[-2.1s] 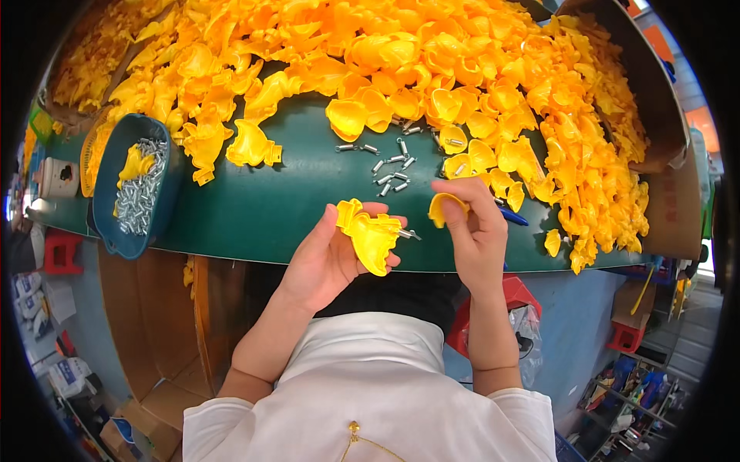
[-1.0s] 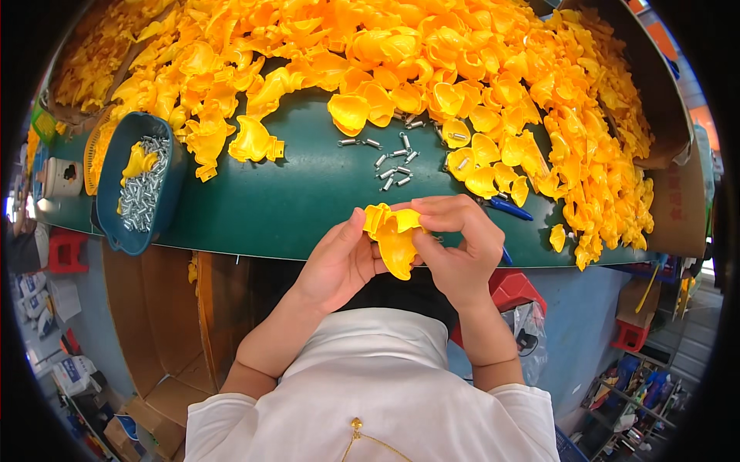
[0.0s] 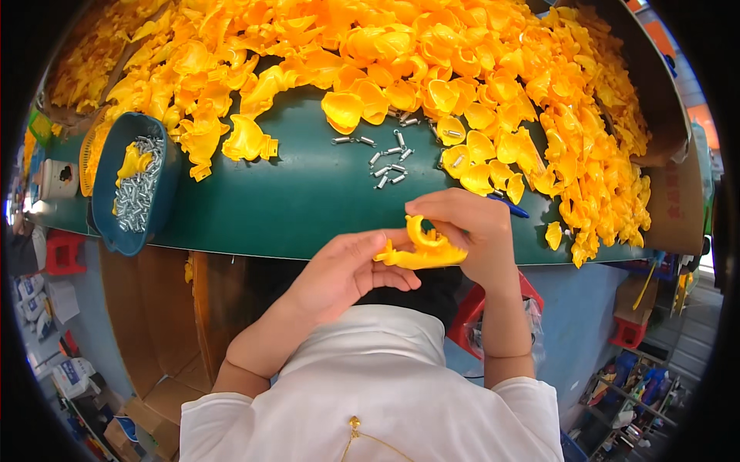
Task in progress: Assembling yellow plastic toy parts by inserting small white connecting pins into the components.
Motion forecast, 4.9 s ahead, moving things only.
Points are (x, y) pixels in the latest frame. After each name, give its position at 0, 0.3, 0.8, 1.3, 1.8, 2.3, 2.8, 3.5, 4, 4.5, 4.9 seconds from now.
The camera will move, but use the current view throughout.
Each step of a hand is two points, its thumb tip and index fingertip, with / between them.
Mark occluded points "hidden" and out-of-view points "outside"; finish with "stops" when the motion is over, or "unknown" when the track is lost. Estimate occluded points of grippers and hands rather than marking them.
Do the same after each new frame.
yellow toy body half: (419, 256) (395, 240) (394, 246) (394, 241) (395, 242) (391, 239) (395, 231) (395, 230) (403, 292) (412, 300) (424, 237)
small curved yellow shell: (423, 232) (397, 218) (406, 220) (408, 215) (408, 217) (407, 216) (411, 202) (408, 203) (407, 273) (418, 285) (420, 225)
small metal spring: hidden hidden hidden hidden hidden hidden hidden (434, 226) (431, 306) (447, 283) (435, 200)
left hand: (378, 233)/(416, 239) (375, 226)/(404, 205) (384, 242)/(410, 209) (382, 234)/(402, 208) (382, 236)/(402, 211) (376, 234)/(397, 204) (383, 224)/(405, 199) (379, 218)/(403, 202) (380, 236)/(432, 253) (409, 256)/(450, 266) (402, 215)/(438, 203)
right hand: (434, 221)/(421, 214) (415, 232)/(409, 219) (422, 223)/(428, 216) (415, 223)/(416, 204) (424, 221)/(425, 207) (418, 223)/(426, 206) (421, 213)/(426, 196) (427, 204)/(407, 186) (425, 274)/(404, 245) (447, 279)/(433, 235) (548, 191)/(549, 178)

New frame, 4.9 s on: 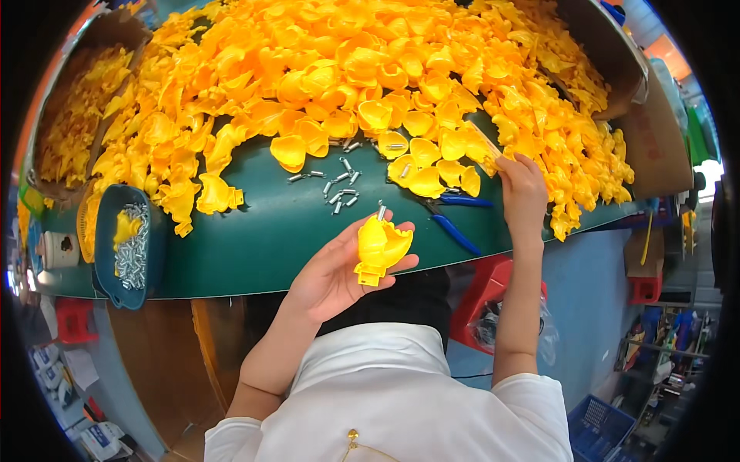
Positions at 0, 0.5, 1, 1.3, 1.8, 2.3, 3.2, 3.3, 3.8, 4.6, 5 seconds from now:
yellow toy body half: (379, 249) (340, 252) (321, 255) (325, 258) (326, 260) (329, 263) (332, 255) (330, 256) (332, 252) (338, 263) (342, 270)
small metal spring: (382, 213) (325, 233) (308, 261) (322, 277) (329, 280) (334, 278) (303, 241) (299, 242) (307, 224) (320, 229) (325, 237)
yellow toy body half: hidden (429, 227) (380, 234) (351, 253) (351, 254) (351, 260) (345, 246) (342, 248) (347, 246) (352, 256) (357, 264)
left hand: (351, 234)/(388, 215) (318, 255)/(346, 213) (315, 278)/(309, 213) (333, 292)/(313, 219) (338, 295)/(317, 223) (341, 296)/(321, 229) (326, 263)/(322, 217) (336, 261)/(323, 217) (311, 243)/(330, 220) (333, 248)/(325, 214) (344, 252)/(327, 222)
right hand: (506, 174)/(503, 161) (408, 253)/(413, 201) (382, 259)/(381, 217) (346, 283)/(340, 228) (344, 283)/(340, 229) (344, 285)/(336, 237) (347, 282)/(343, 229) (346, 281)/(341, 232) (346, 292)/(347, 230) (343, 302)/(356, 246) (346, 311)/(359, 253)

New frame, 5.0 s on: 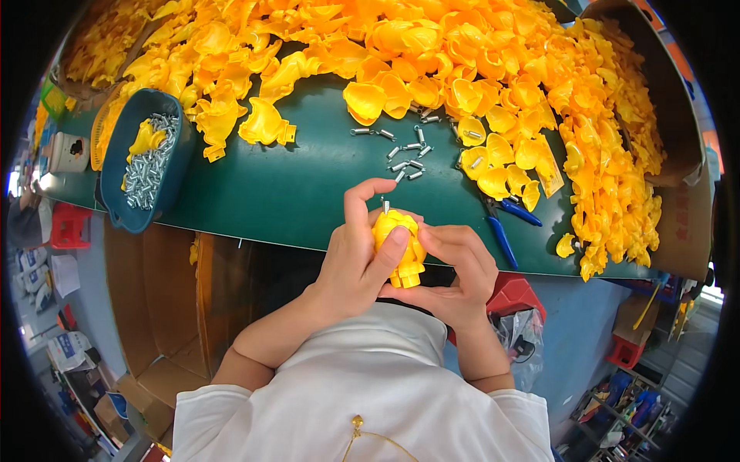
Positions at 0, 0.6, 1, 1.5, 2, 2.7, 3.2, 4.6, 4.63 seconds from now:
yellow toy body half: (393, 246) (400, 237) (399, 239) (376, 235) (372, 224) (309, 229) (182, 278) hidden hidden
small metal spring: (385, 206) (384, 194) (364, 208) (330, 228) (330, 212) (341, 233) (196, 272) hidden hidden
yellow toy body half: (412, 245) (419, 235) (413, 230) (382, 217) (377, 208) (319, 215) (189, 268) hidden hidden
yellow toy body half: (266, 125) (266, 125) (266, 125) (266, 125) (266, 125) (266, 125) (266, 125) (343, 211) (344, 212)
left hand: (403, 228)/(389, 189) (402, 224)/(390, 174) (392, 250)/(390, 202) (383, 262)/(381, 200) (378, 241)/(372, 178) (311, 232)/(309, 214) (145, 256)/(179, 264) (326, 197)/(343, 180) (327, 198)/(344, 180)
right hand: (381, 290)/(421, 234) (392, 280)/(426, 223) (394, 268)/(424, 216) (393, 260)/(409, 226) (380, 251)/(394, 214) (324, 242)/(322, 222) (345, 172)/(342, 154) (354, 218)/(355, 205) (356, 216)/(358, 204)

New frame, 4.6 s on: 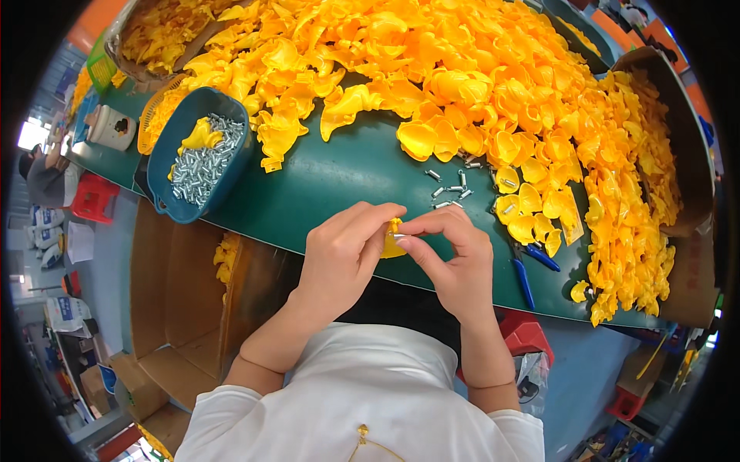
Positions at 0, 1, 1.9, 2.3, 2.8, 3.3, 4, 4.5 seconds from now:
yellow toy body half: (392, 240) (388, 257) (358, 215) (369, 210) (369, 209) (385, 230) (398, 233) (420, 303)
small metal spring: (399, 237) (405, 247) (392, 205) (406, 211) (404, 210) (416, 224) (434, 245) hidden
small curved yellow shell: hidden hidden hidden (435, 126) (447, 132) (401, 208) (412, 213) (417, 290)
left hand: (378, 226)/(396, 212) (393, 251)/(399, 238) (351, 219)/(372, 189) (356, 214)/(376, 184) (358, 209)/(371, 184) (384, 236)/(393, 195) (394, 239)/(411, 209) (402, 258)/(438, 280)
right hand: (403, 246)/(406, 235) (410, 254)/(414, 241) (426, 133)/(429, 112) (446, 123)/(443, 108) (445, 137)/(431, 113) (412, 214)/(411, 198) (432, 229)/(420, 202) (445, 301)/(430, 276)

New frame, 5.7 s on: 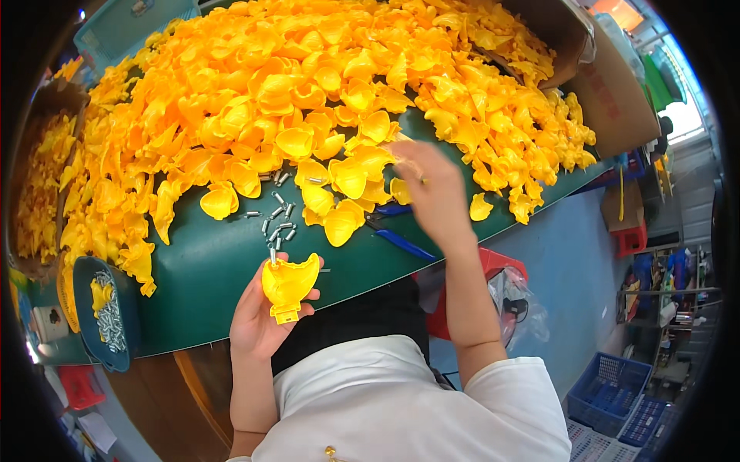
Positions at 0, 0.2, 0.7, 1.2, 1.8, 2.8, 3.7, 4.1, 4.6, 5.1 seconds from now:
yellow toy body half: (288, 286) (289, 285) (304, 285) (260, 290) (255, 294) (276, 302) (252, 299) (265, 297) (279, 303) (283, 296)
small metal spring: (273, 256) (273, 255) (288, 252) (241, 261) (233, 268) (274, 267) (218, 295) (239, 300) (278, 320) (252, 287)
small curved yellow shell: (279, 281) (279, 279) (293, 280) (249, 287) (243, 292) (266, 293) hidden hidden hidden hidden
tiny yellow plastic insert: hidden (431, 178) (378, 216) (315, 262) (291, 261) hidden hidden hidden hidden hidden
yellow toy body half: hidden hidden hidden hidden hidden hidden (351, 251) (331, 274) (302, 294) (294, 282)
left hand: (253, 279)/(283, 256) (253, 279)/(286, 255) (268, 276)/(306, 254) (227, 283)/(257, 260) (222, 293)/(248, 264) (246, 284)/(285, 272) (218, 313)/(251, 254) (242, 320)/(253, 253) (288, 335)/(269, 263) (271, 308)/(255, 258)
right hand: (412, 166)/(408, 149) (444, 168)/(444, 155) (420, 185)/(412, 169) (344, 271)/(314, 270) (306, 265)/(306, 257) (308, 307)/(290, 286) (345, 254)/(345, 229) (340, 304)/(324, 260) (303, 331)/(288, 273) (295, 326)/(279, 251)

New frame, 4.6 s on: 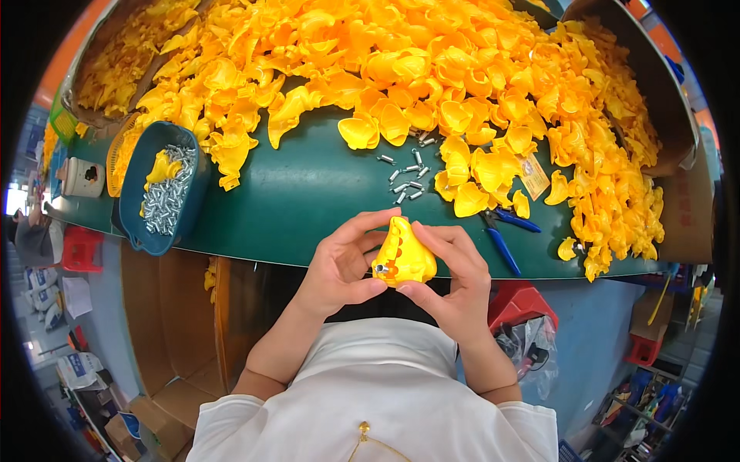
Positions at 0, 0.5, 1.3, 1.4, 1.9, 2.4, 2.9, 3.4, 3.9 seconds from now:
yellow toy body half: (390, 253) (397, 248) (374, 243) (361, 246) (331, 257) (193, 299) hidden hidden hidden
small metal spring: (380, 269) (368, 227) (360, 221) (370, 230) (360, 256) (202, 303) hidden hidden hidden
yellow toy body half: (417, 254) (414, 240) (384, 226) (366, 226) (338, 239) hidden hidden hidden hidden
yellow toy body half: (232, 152) (232, 152) (232, 152) (232, 152) (232, 152) (232, 152) (243, 144) (302, 207) (335, 232)
small metal spring: hidden hidden hidden hidden hidden hidden (389, 169) (350, 219) (356, 222)
left hand: (386, 287)/(394, 211) (385, 254)/(379, 201) (336, 242)/(357, 210) (343, 248)/(350, 215) (309, 248)/(337, 244) (169, 282)/(193, 288) (267, 182)/(248, 159) (289, 198)/(294, 186) (331, 221)/(344, 206)
right hand: (398, 290)/(415, 228) (389, 282)/(415, 205) (389, 268)/(400, 224) (386, 262)/(400, 211) (337, 278)/(348, 245) (386, 219)/(386, 206) (397, 168)/(401, 163) (357, 227)/(353, 211) (363, 229)/(360, 215)

